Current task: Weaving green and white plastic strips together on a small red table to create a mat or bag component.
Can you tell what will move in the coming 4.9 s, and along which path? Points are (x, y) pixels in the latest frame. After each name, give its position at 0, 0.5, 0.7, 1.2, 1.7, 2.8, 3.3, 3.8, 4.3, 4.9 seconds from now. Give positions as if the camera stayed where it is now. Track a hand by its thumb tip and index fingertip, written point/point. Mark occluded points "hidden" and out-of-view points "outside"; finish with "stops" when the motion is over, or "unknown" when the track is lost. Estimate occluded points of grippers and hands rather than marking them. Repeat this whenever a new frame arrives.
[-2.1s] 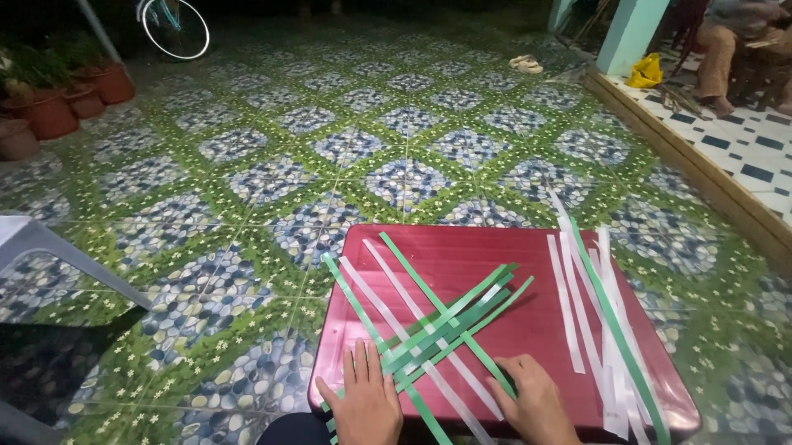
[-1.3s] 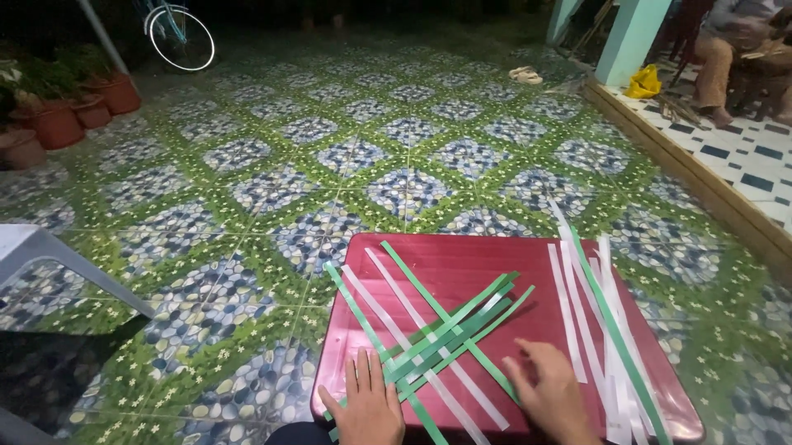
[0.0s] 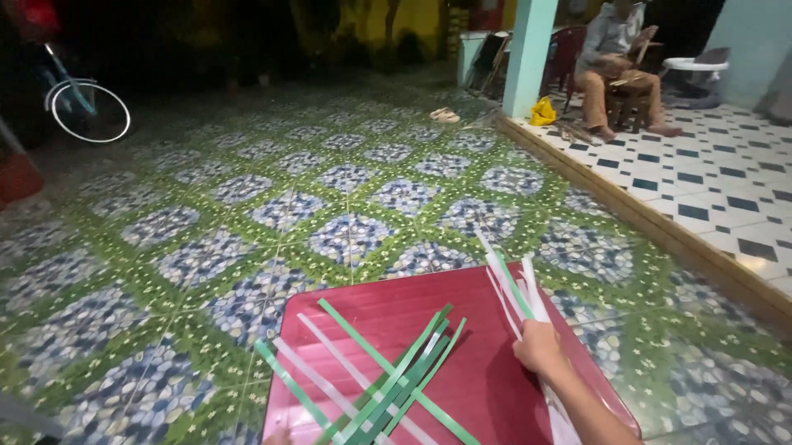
white plastic strip: (516, 331) (522, 323) (524, 307) (413, 323) (425, 310) (458, 342) (459, 344) (455, 343) (458, 335) (466, 332)
woven lattice of green and white strips: (381, 408) (381, 408) (381, 408) (381, 408) (393, 392) (414, 414) stops
right hand: (526, 342)/(525, 342) (532, 325)/(529, 321) (532, 310)/(530, 310) (432, 320)/(421, 318) (437, 309)/(433, 314) (477, 334)/(478, 342) (468, 334)/(454, 342) (465, 333)/(451, 338) (466, 325)/(460, 334) (474, 323)/(468, 329)

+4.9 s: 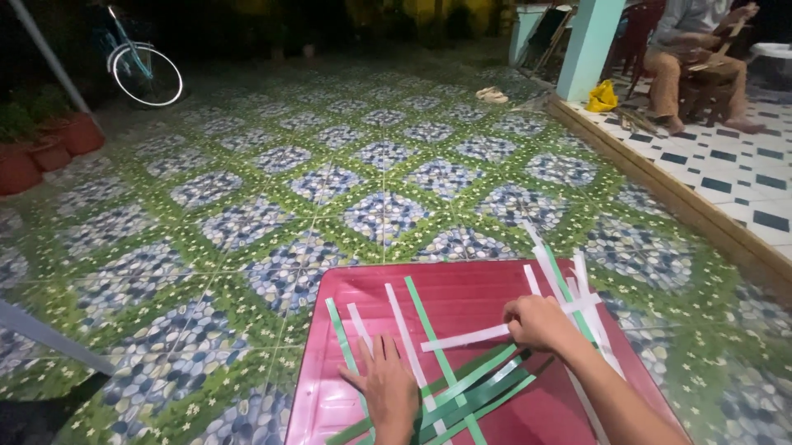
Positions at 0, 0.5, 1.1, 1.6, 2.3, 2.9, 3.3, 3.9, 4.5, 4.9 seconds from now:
white plastic strip: (507, 329) (487, 323) (471, 342) (468, 343) (455, 352) (451, 356) (457, 352) (446, 357) (436, 354) (430, 356)
woven lattice of green and white strips: (442, 403) (441, 403) (441, 406) (440, 403) (440, 406) (434, 410) (420, 417) (416, 417) stops
left hand: (395, 367)/(387, 336) (417, 351)/(400, 341) (403, 363)/(405, 346) (402, 364)/(404, 364) (407, 360)/(405, 350) (353, 348)/(337, 331) (347, 377)/(342, 349) (342, 370)/(346, 358) (333, 393)/(345, 362) (334, 373)/(332, 345)
right hand: (517, 320)/(508, 325) (492, 318)/(484, 322) (478, 334)/(470, 339) (474, 336)/(467, 341) (460, 344)/(454, 350) (455, 352)/(450, 347) (399, 374)/(396, 363) (377, 388)/(372, 384) (373, 391)/(370, 389) (367, 396)/(363, 395)

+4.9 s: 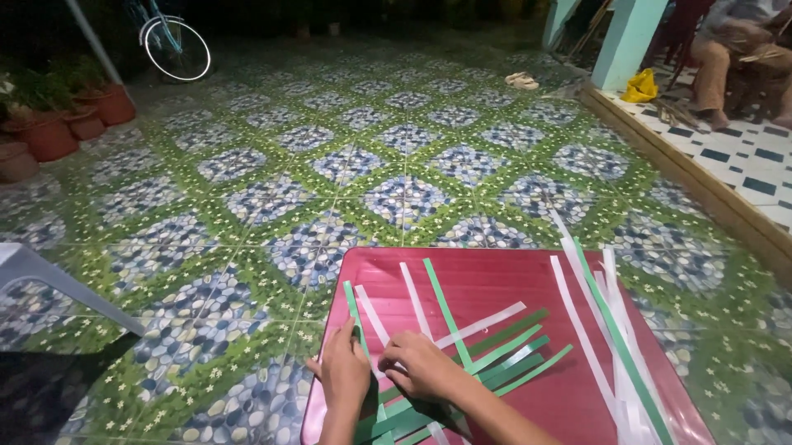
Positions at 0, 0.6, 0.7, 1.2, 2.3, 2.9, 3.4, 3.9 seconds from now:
woven lattice of green and white strips: (429, 398) (429, 399) (428, 399) (427, 399) (435, 392) (441, 392) stops
left hand: (353, 348)/(353, 321) (376, 343)/(350, 333) (356, 345)/(349, 327) (334, 341)/(335, 358) (329, 346)/(332, 361) (338, 336)/(345, 362) (346, 335)/(351, 342) (352, 334)/(363, 347)

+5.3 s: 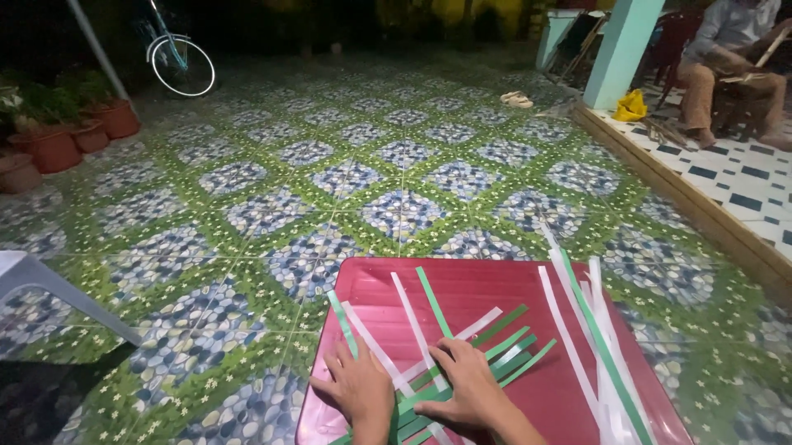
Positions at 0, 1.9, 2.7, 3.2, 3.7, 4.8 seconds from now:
left hand: (368, 356)/(359, 336) (376, 357)/(362, 332) (375, 356)/(362, 333) (376, 354)/(362, 331) (376, 353)/(362, 331) (349, 378)/(335, 351)

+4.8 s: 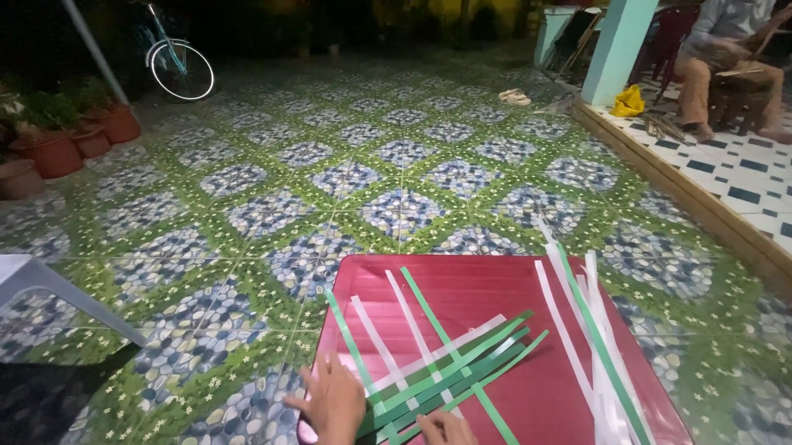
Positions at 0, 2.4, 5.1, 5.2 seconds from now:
left hand: (344, 376)/(331, 350) (381, 398)/(365, 364) unknown
right hand: (420, 417)/(422, 434) (439, 434)/(437, 431) (305, 425)/(328, 375) (396, 414)/(405, 408)

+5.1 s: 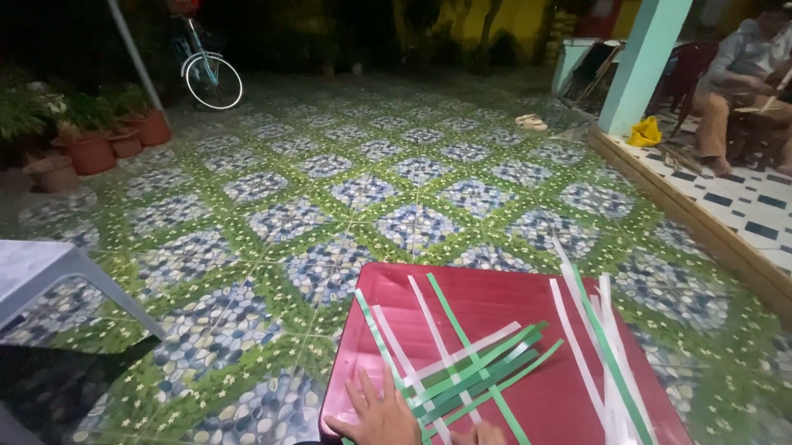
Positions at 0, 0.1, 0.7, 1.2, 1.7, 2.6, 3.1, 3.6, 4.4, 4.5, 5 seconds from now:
right hand: (326, 423)/(347, 379) (410, 422)/(419, 417) (438, 407)/(430, 401) (430, 417)/(425, 403) (420, 431)/(424, 402) (417, 433)/(421, 405) (423, 406)/(450, 377) (426, 408)/(443, 389) (428, 431)/(457, 419) (421, 438)/(455, 418) (434, 416)/(449, 417)

